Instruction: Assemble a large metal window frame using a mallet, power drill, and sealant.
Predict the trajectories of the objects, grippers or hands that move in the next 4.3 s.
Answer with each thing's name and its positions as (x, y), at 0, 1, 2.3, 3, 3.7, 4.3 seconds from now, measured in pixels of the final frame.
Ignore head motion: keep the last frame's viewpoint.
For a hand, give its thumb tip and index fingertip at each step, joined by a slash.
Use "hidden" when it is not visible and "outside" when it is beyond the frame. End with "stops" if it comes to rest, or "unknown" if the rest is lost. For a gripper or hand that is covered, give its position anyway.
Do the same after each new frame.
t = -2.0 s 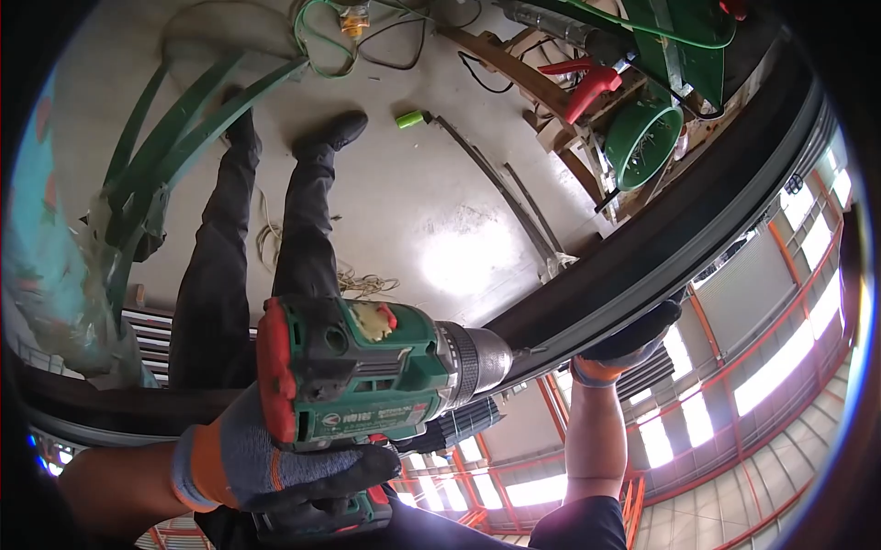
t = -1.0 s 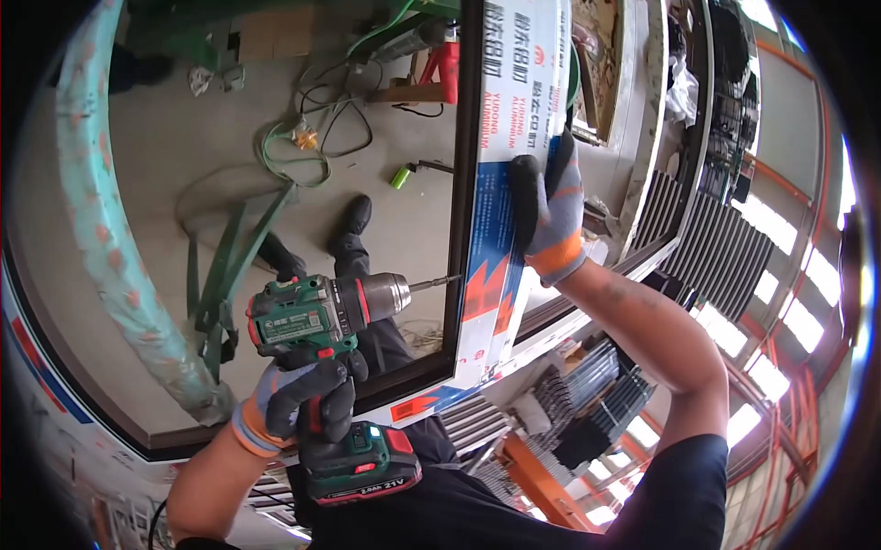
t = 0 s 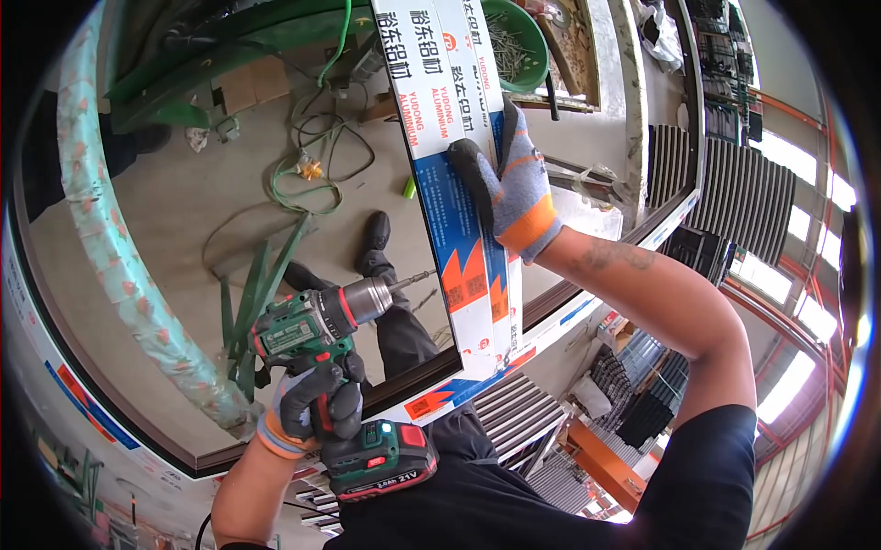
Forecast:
green and red cordless drill: (306, 330) (316, 330) (330, 322) (339, 311) (418, 362) (644, 226)
left hand: (329, 371)/(350, 368) (342, 370)/(369, 370) (357, 362)/(379, 363) (369, 341)/(406, 334) (470, 384)/(434, 340) (635, 182)/(626, 165)
right hand: (461, 149)/(486, 114) (456, 151)/(483, 113) (454, 153)/(481, 110) (455, 149)/(506, 108) (468, 143)/(496, 103) (628, 235)/(627, 203)

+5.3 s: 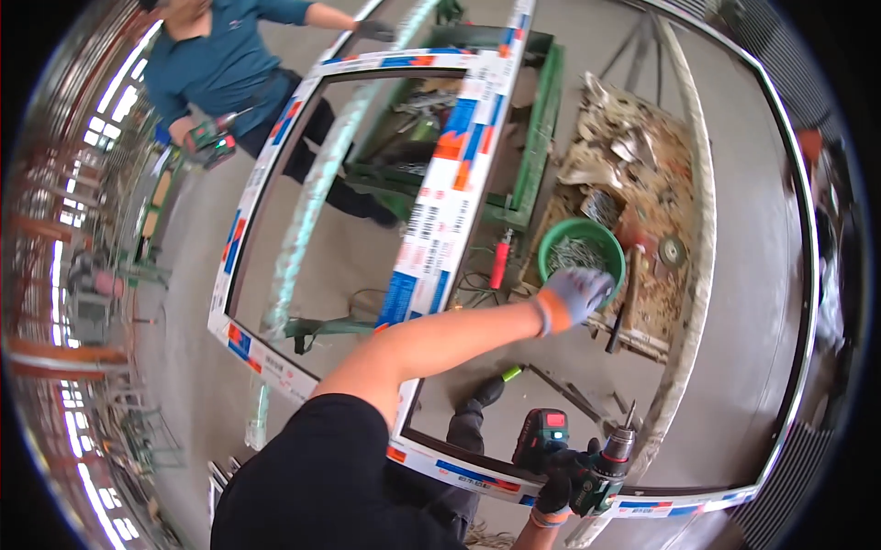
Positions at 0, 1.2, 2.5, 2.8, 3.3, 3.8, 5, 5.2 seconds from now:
green and red cordless drill: (600, 478) (278, 348) (523, 401) (596, 476) (623, 361) (648, 269) (659, 268) (659, 268)
long silver screw: hidden (240, 313) hidden (541, 299) hidden hidden hidden hidden
left hand: (603, 296)/(605, 283) (233, 308)/(240, 308) (367, 308)/(372, 323) (547, 309)/(543, 319) (428, 375)/(440, 354) (422, 383)/(431, 370) (447, 381)/(453, 359) (426, 398)/(427, 378)
right hand: (563, 462)/(597, 448) (270, 366)/(275, 368) (461, 414)/(474, 401) (570, 466)/(582, 452) (603, 361)/(611, 359) (640, 282)/(654, 285) (583, 437)/(601, 423) (589, 440)/(603, 431)

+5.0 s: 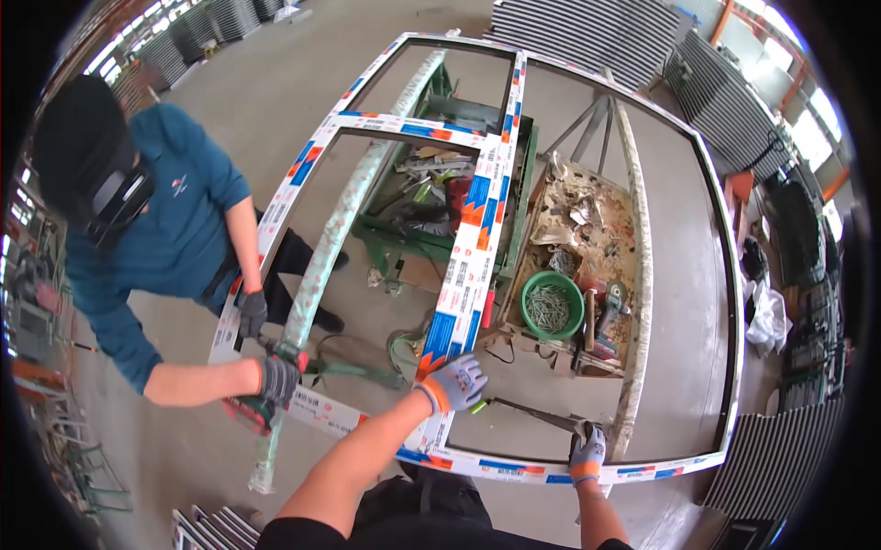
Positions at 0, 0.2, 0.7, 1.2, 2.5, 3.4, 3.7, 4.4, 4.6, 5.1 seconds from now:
left hand: (479, 398)/(481, 381) (474, 409)/(475, 393) (387, 500)/(382, 492) (362, 511)/(365, 509) (377, 498)/(371, 492) (379, 498)/(374, 491) (379, 495)/(373, 490) (373, 494)/(377, 496) (367, 498)/(369, 501) (360, 496)/(361, 501)
right hand: (579, 434)/(590, 421) (584, 434)/(593, 427) (582, 419)/(588, 418) (582, 423)/(590, 418) (580, 414)/(585, 417) (581, 419)/(587, 420) stops

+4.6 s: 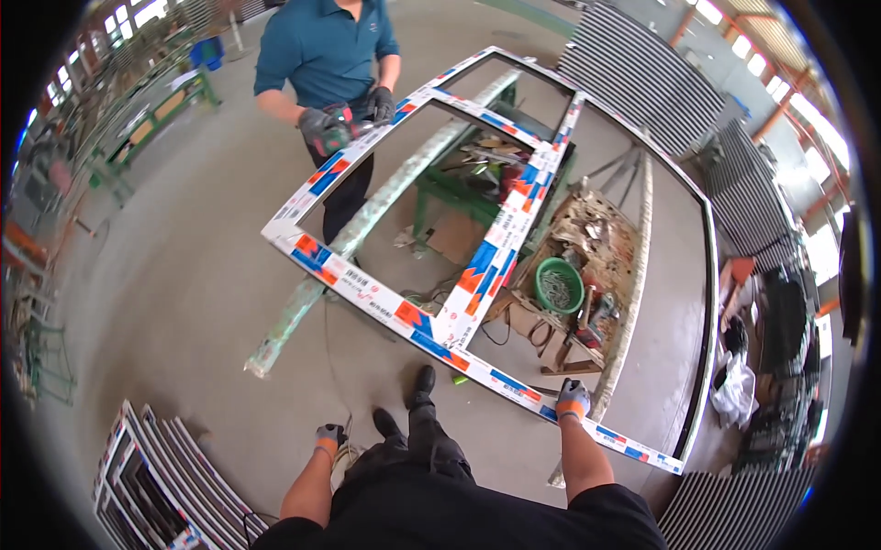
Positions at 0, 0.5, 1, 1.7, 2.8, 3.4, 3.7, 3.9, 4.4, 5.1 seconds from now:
large metal window frame with printed film: (524, 197) (524, 197) (524, 197) (524, 197) (524, 197) (524, 197) (524, 197) (535, 193) (580, 188) (601, 151)
left hand: (344, 425)/(345, 429) (339, 420)/(339, 425) (339, 416)/(339, 421) (342, 408)/(342, 409) (486, 396)/(497, 374) (486, 396)/(491, 373) (485, 397)/(491, 373) (483, 394)/(486, 368) (502, 411)/(512, 385) (775, 329)/(831, 311)
right hand: (570, 380)/(572, 388) (571, 382)/(572, 390) (570, 383)/(572, 390) (570, 385)/(571, 389) (558, 427)/(558, 427) (566, 437)/(550, 431) (569, 432)/(549, 428) (576, 425)/(557, 415) (609, 469)/(602, 451) (543, 420)/(590, 374)

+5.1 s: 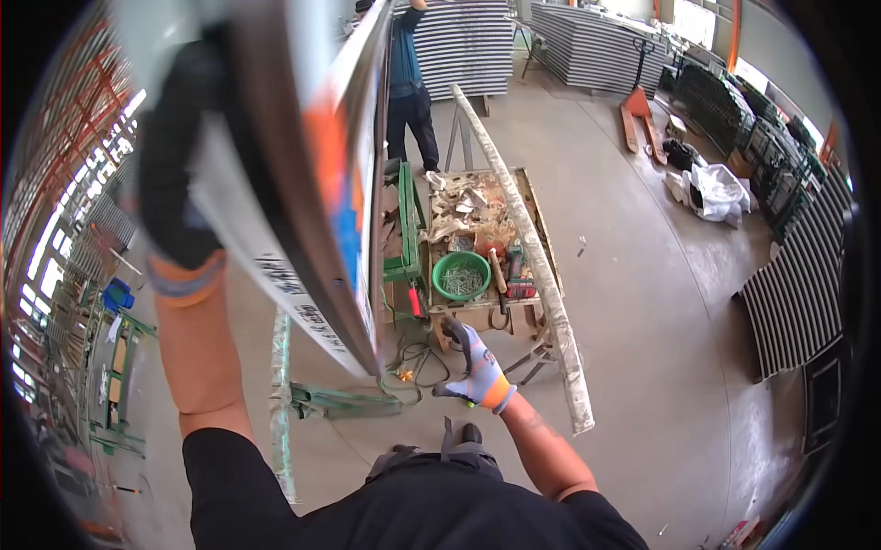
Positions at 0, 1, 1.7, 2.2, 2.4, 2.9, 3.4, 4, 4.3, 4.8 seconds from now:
large metal window frame with printed film: (351, 151) (360, 205) (368, 220) (353, 227) (364, 228) stops
off-white rag: (447, 227) (447, 227) (447, 227) (447, 227) (447, 227) (447, 227) (447, 227) (434, 215) (423, 208) (387, 334)
left hand: (237, 152)/(201, 72) (282, 403)/(296, 387) (299, 411)/(312, 405) (304, 431)/(315, 433) (318, 439)/(315, 435) (349, 310)/(342, 304) (352, 309)/(342, 302) (355, 314)/(346, 307) (360, 308)/(341, 298) (380, 340)/(375, 322)
right hand: (436, 390)/(453, 319) (494, 392)/(493, 374) (495, 392)/(493, 379) (497, 394)/(495, 377) (501, 394)/(499, 377) (467, 375)/(482, 348) (442, 253)/(446, 241) (439, 213)/(444, 203) (424, 235)/(423, 217) (411, 296)/(413, 297)

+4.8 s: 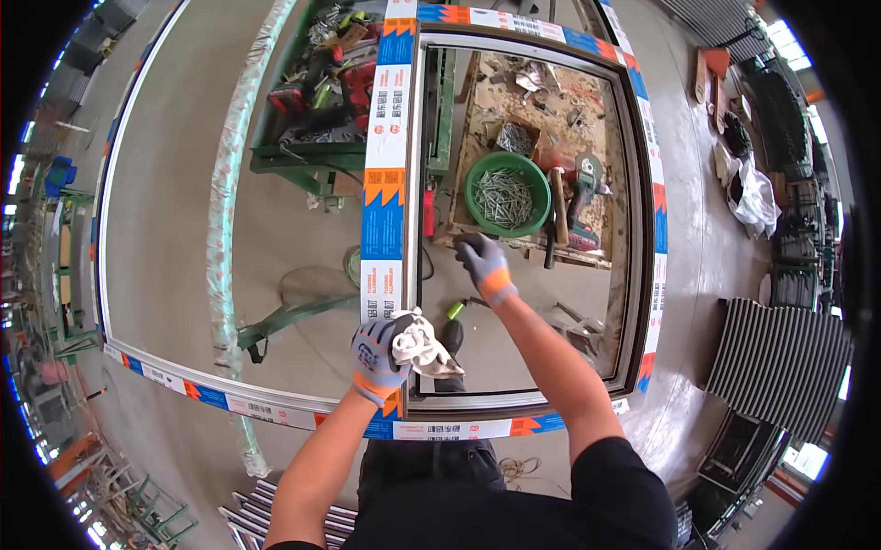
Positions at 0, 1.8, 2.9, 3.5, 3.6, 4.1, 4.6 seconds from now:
off-white rag: (424, 346) (336, 305) (266, 348) (265, 345) (264, 345) (265, 348) (271, 348)
red-handled caulking gun with sealant tube: (429, 212) (564, 475) (493, 538) (493, 537) (491, 539) (478, 548) (475, 536)
left hand: (411, 347)/(406, 321) (317, 314)/(302, 301) (250, 355)/(240, 346) (250, 352)/(238, 342) (249, 352)/(236, 342) (250, 355)/(239, 346) (257, 354)/(242, 343)
right hand: (453, 247)/(453, 241) (553, 509)/(573, 469) outside outside outside outside outside/(510, 531)

